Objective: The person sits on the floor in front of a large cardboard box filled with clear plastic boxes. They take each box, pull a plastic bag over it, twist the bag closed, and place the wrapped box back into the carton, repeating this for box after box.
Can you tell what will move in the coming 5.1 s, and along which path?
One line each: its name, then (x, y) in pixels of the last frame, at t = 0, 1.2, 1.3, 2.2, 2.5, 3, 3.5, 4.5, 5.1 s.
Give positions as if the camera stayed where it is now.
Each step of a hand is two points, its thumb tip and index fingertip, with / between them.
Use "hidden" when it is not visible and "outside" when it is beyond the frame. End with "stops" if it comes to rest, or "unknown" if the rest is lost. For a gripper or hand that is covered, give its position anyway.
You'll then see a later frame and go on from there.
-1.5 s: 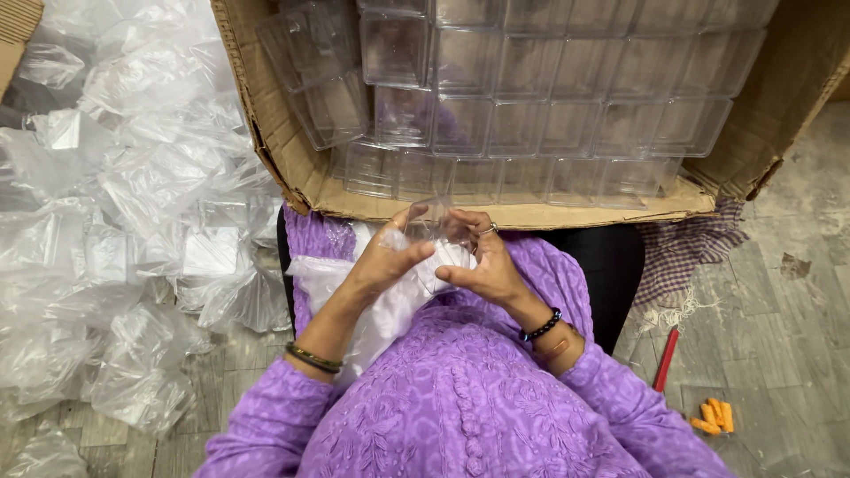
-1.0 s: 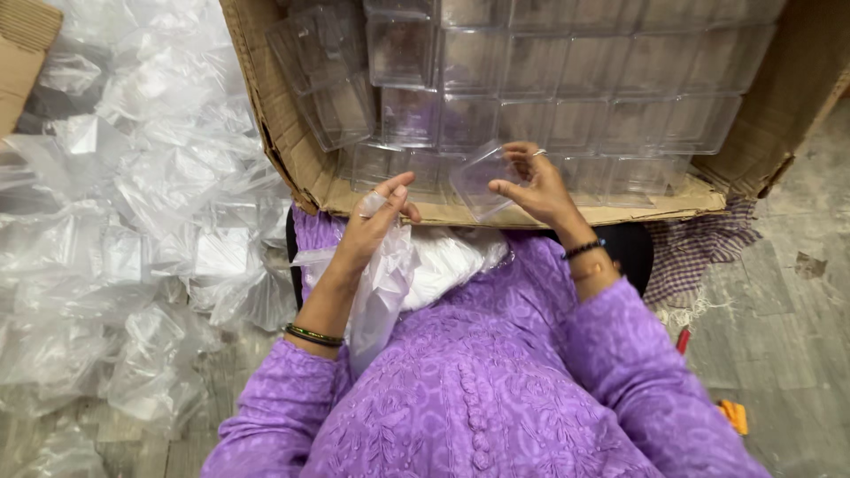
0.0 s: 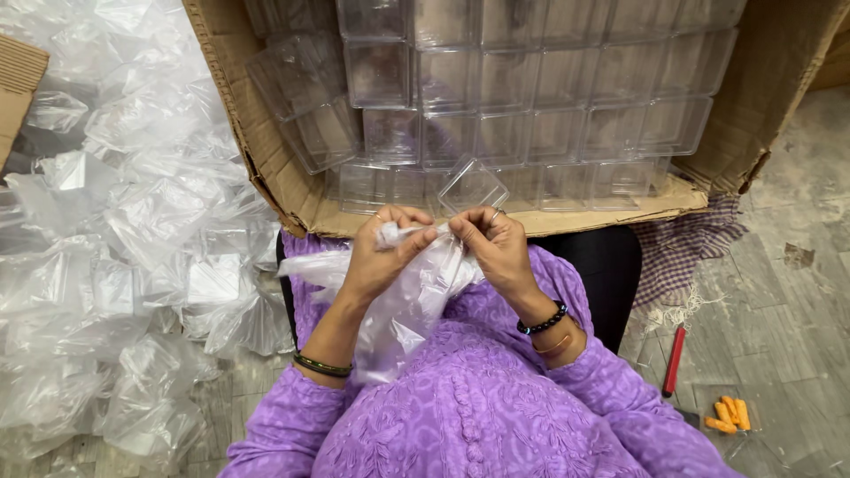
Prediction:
clear plastic box: (471, 191) (468, 188) (474, 186) (432, 206) (326, 304) hidden hidden (164, 191) (164, 191)
bunch of thin plastic bags: (398, 295) (438, 273) (442, 273) (397, 275) (321, 341) (355, 348) (285, 315) (306, 339) (301, 333)
thin clear plastic bag: (432, 259) (464, 206) (470, 202) (418, 214) (318, 308) hidden hidden (165, 197) (165, 197)
clear plastic box: (297, 74) (297, 74) (297, 74) (297, 74) (297, 74) (297, 74) (313, 82) (316, 101) (376, 162)
clear plastic box: (325, 135) (325, 135) (325, 135) (325, 135) (325, 135) (325, 135) (325, 135) hidden (339, 150)
left hand: (424, 238)/(410, 236) (458, 197)/(466, 195) (452, 202)/(464, 195) (404, 197)/(417, 195) (281, 282)/(302, 267) (356, 324)/(357, 300) (207, 271)/(231, 280) (288, 285)/(291, 276) (362, 260)/(363, 263)
right hand: (458, 225)/(455, 226) (500, 155)/(505, 169) (510, 166)/(512, 183) (468, 194)/(464, 201) (357, 272)/(367, 292) (309, 296)/(310, 284) (309, 75)/(340, 30) (346, 115)/(366, 56) (333, 159)/(334, 123)

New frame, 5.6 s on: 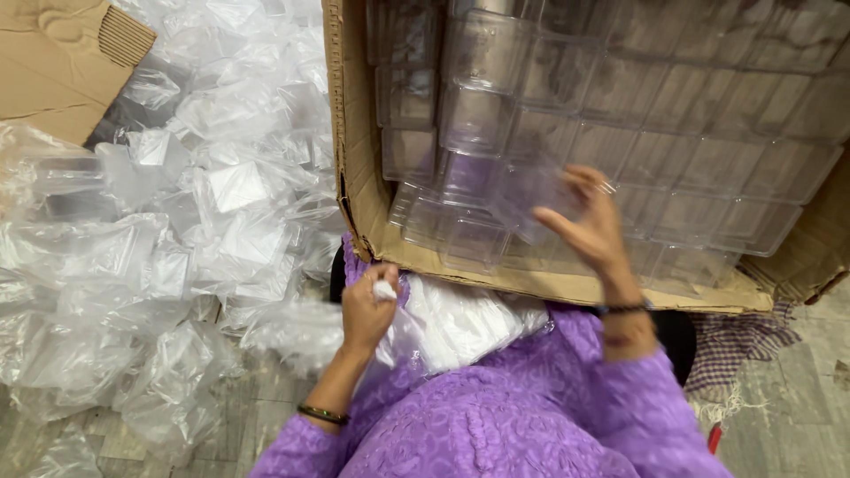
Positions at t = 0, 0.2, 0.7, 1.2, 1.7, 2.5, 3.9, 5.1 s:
bunch of thin plastic bags: (332, 332) (391, 274) (349, 240) (363, 243) (380, 251) (391, 249) (384, 242) (370, 262)
clear plastic box: (531, 199) (564, 243) (519, 252) hidden hidden hidden hidden hidden
clear plastic box: hidden hidden hidden hidden outside outside (480, 122) (648, 239)
left hand: (392, 272)/(397, 270) (389, 217)/(385, 189) (388, 220)/(382, 218) (420, 189)/(402, 183) (412, 196)/(389, 168) (421, 185)/(399, 159) (412, 168)/(394, 170) (387, 192)/(378, 185)
right hand: (536, 217)/(567, 171) (569, 257)/(587, 222) (515, 260)/(522, 225) (390, 101)/(416, 53) outside outside (488, 161)/(494, 120) (676, 225)/(679, 223)

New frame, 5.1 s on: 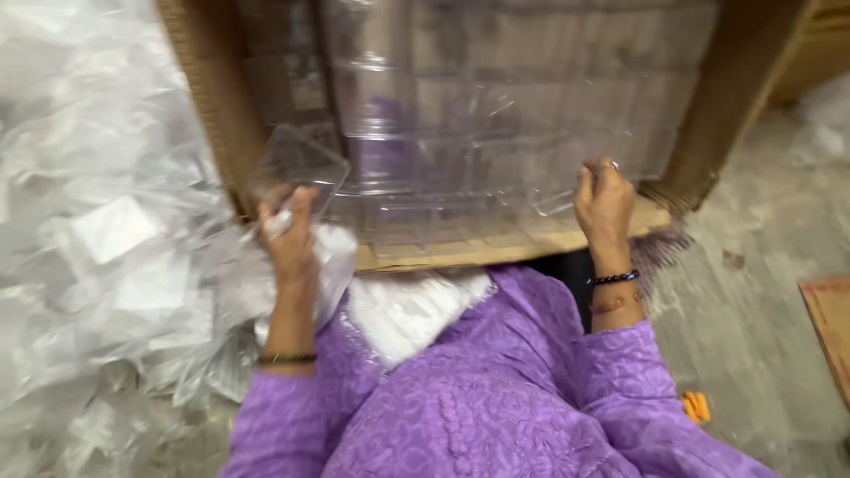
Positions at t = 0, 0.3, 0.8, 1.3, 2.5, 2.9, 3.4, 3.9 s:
bunch of thin plastic bags: (303, 272) (301, 340) (323, 327) (338, 317) (418, 236) (381, 316) (381, 333) (379, 335)
clear plastic box: (303, 169) (347, 246) (446, 237) (452, 228) stops
clear plastic box: (563, 183) (570, 214) (529, 216) (529, 216) (561, 239) (467, 293) (477, 298) (479, 301)
left hand: (301, 194)/(289, 188) (332, 264)/(323, 254) (421, 271)/(405, 262) (428, 263)/(421, 259) (507, 216)/(501, 198) (448, 293)/(427, 224) (469, 343)/(460, 244) (465, 352)/(461, 246)
right hand: (584, 166)/(586, 163) (590, 217)/(593, 215) (503, 239)/(521, 211) (567, 255)/(567, 226) (536, 279)/(590, 238) (464, 319)/(485, 256) (483, 347)/(482, 268) (485, 352)/(496, 277)

